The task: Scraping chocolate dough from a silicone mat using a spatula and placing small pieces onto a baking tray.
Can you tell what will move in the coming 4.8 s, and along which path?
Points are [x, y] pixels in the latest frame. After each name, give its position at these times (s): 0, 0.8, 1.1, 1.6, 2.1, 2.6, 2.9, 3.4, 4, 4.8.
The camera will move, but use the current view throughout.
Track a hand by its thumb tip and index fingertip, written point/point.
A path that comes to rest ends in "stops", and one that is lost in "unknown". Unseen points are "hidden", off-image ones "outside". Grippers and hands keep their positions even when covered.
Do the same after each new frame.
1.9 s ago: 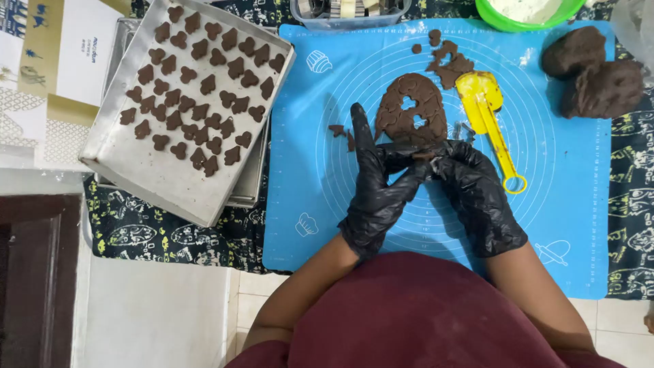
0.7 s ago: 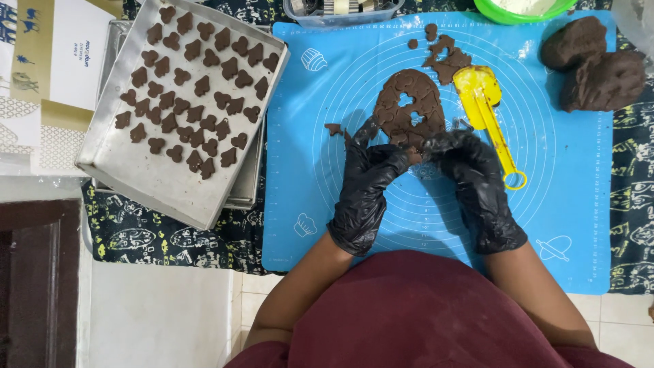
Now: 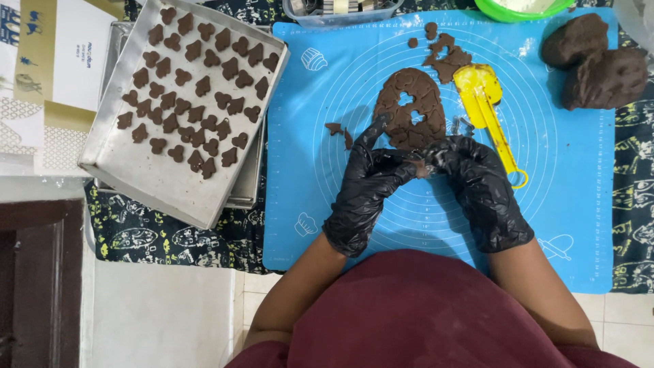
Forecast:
spade-shaped chocolate dough piece: [419, 164] [273, 177] [221, 182] [225, 176] stops
club-shaped chocolate dough piece: hidden [380, 156] [380, 156] [380, 156] [380, 156] [380, 156] [380, 156] [389, 166] hidden hidden
left hand: [401, 166]/[406, 123] [212, 190]/[211, 160] [218, 182]/[218, 137] [204, 156]/[170, 113] [363, 131]/[348, 108] [371, 161]/[384, 134] [383, 155]/[386, 117] [390, 168]/[401, 128] [200, 150]/[168, 127] [111, 129]/[93, 102]
right hand: [441, 156]/[441, 141] [439, 161]/[439, 147] [442, 157]/[444, 144] [447, 156]/[449, 144] [447, 151]/[453, 127] [453, 147]/[446, 133] [453, 151]/[448, 135] [458, 156]/[458, 133] [432, 151]/[439, 136] [435, 157]/[435, 139]

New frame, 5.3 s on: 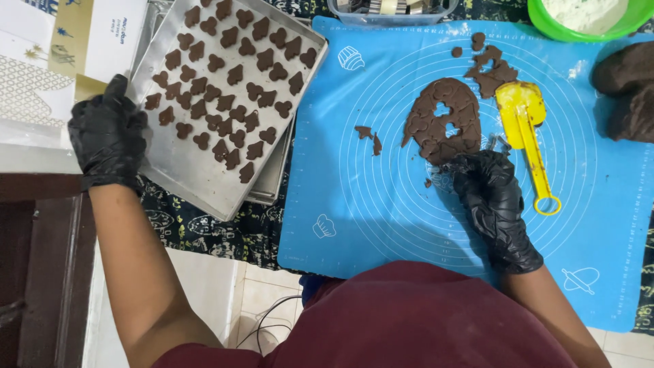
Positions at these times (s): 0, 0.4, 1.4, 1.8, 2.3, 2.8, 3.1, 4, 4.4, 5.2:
yellow spatula: [527, 132] [527, 132] [527, 132] [531, 135] [556, 144] [491, 209] [487, 201] [472, 188] [475, 186] [483, 199]
left hand: [136, 114]/[126, 78] [161, 87]/[122, 36] [401, 128]/[396, 67] [438, 139]/[411, 76] [394, 134]/[389, 71] [415, 122]/[392, 69] [410, 123]/[398, 79] [432, 123]/[391, 74] [447, 146]/[414, 80] [430, 131]/[426, 93]
right hand: [465, 179]/[467, 158] [499, 163]/[510, 156] [533, 151]/[541, 140] [522, 171]/[552, 142] [560, 196]/[573, 170] [516, 251]/[526, 228] [508, 227]/[552, 230] [487, 205]/[530, 219] [489, 187]/[543, 242] [495, 234]/[508, 216]

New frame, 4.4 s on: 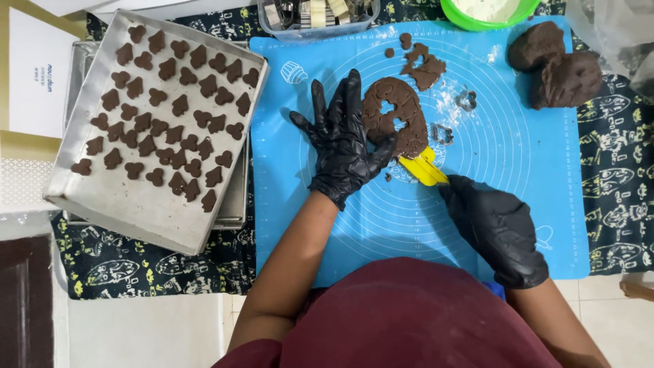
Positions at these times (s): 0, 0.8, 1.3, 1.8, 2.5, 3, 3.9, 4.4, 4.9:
yellow spatula: [426, 169] [436, 180] [432, 163] [433, 157] [435, 156] [430, 159] [448, 141] stops
spade-shaped chocolate dough piece: hidden hidden hidden hidden hidden hidden [365, 140] [217, 168] [102, 189]
left hand: [397, 137]/[353, 81] [378, 126]/[366, 91] [398, 141]/[382, 97] [393, 139]/[375, 96] [383, 130]/[374, 95] [386, 125]/[381, 94] [353, 152]/[335, 96] outside [90, 203]/[86, 142]
right hand: [441, 168]/[497, 208] [456, 210]/[464, 191] [451, 189]/[457, 173] [454, 187]/[461, 172] [468, 193]/[465, 172] [454, 190]/[457, 174] [465, 176]/[471, 161] stops

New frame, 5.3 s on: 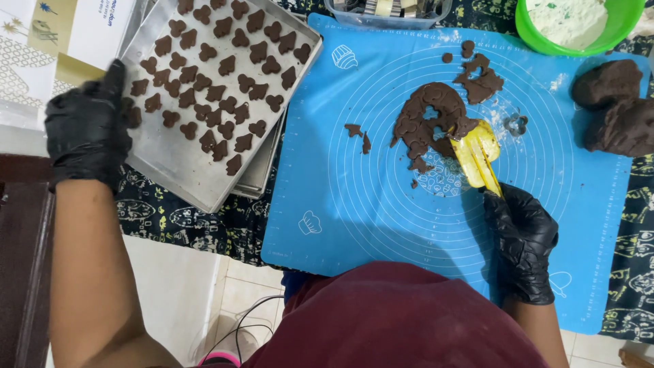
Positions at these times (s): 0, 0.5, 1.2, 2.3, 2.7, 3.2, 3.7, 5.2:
yellow spatula: [479, 159] [481, 158] [452, 178] [461, 168] [456, 169] [456, 169] [460, 168] [473, 163]
left hand: [120, 84]/[123, 88] [145, 100]/[118, 64] [439, 159]/[438, 111] [392, 135]/[410, 116] [395, 145]/[410, 115] [397, 144]/[403, 114] [397, 143]/[403, 112] [239, 130]/[201, 85]
right hand: [490, 199]/[503, 186] [490, 200]/[504, 186] [466, 205]/[477, 192] [473, 204]/[486, 189] [472, 204]/[484, 189] [471, 203]/[485, 190] [473, 198]/[490, 188] [483, 199]/[499, 188]

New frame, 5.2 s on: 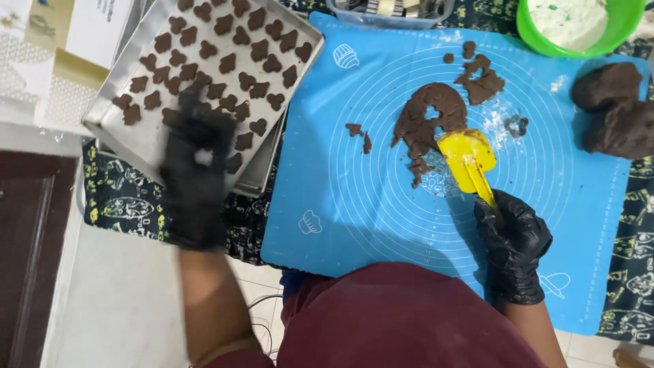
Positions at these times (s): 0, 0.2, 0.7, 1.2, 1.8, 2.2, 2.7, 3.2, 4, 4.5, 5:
yellow spatula: [472, 168] [468, 167] [473, 167] [476, 166] [527, 159] [528, 160] [554, 160] [527, 159] [446, 194] [576, 106] [544, 98]
ragged chocolate dough scrap: [419, 169] [419, 169] [419, 169] [419, 169] [419, 169] [419, 169] [419, 169] [419, 169] [423, 170] [559, 68] [486, 93]
left hand: [239, 133]/[201, 88] [154, 120]/[133, 92] [136, 121]/[132, 97] [118, 105]/[107, 91] [375, 159]/[364, 105] [373, 142]/[370, 109] [470, 105]/[489, 50] [439, 172]/[424, 129] [429, 172]/[421, 141] [415, 155]/[399, 114] [407, 146]/[393, 109]
right hand: [482, 204]/[498, 192] [479, 204]/[494, 193] [482, 204]/[496, 192] [484, 203]/[500, 193] [513, 199]/[523, 196] [517, 202]/[524, 198] [532, 207]/[548, 203] [509, 200]/[524, 198] [470, 235]/[478, 212] [572, 156]/[589, 156] [545, 155]/[543, 155]

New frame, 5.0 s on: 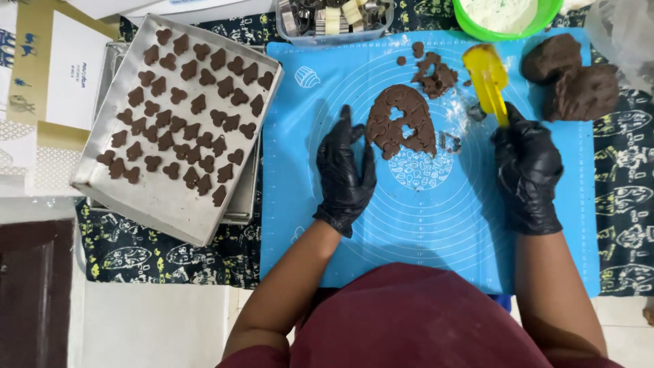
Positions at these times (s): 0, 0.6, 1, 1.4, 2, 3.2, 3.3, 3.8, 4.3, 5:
yellow spatula: [488, 83] [509, 84] [556, 81] [442, 143] [398, 174] [408, 182] [410, 181] [407, 184] [409, 176] [408, 171]
small chocolate dough cutout: hidden hidden hidden hidden [386, 154] [389, 166] [392, 165] [374, 153] [350, 140] hidden
left hand: [370, 149]/[348, 118] [374, 151]/[331, 115] [381, 157]/[347, 117] [359, 151]/[340, 122] [353, 149]/[338, 120] [407, 172]/[388, 133] [407, 177]/[395, 140] [387, 164]/[361, 121] [326, 146]/[330, 116] [134, 176]/[109, 173]
right hand: [502, 134]/[501, 135] [498, 133]/[505, 141] [522, 124]/[515, 122] [480, 175]/[475, 174] [426, 185]/[454, 172] [430, 199]/[437, 177] [429, 200]/[437, 178] [433, 199]/[442, 178] [434, 196]/[445, 180] [435, 194]/[441, 172]

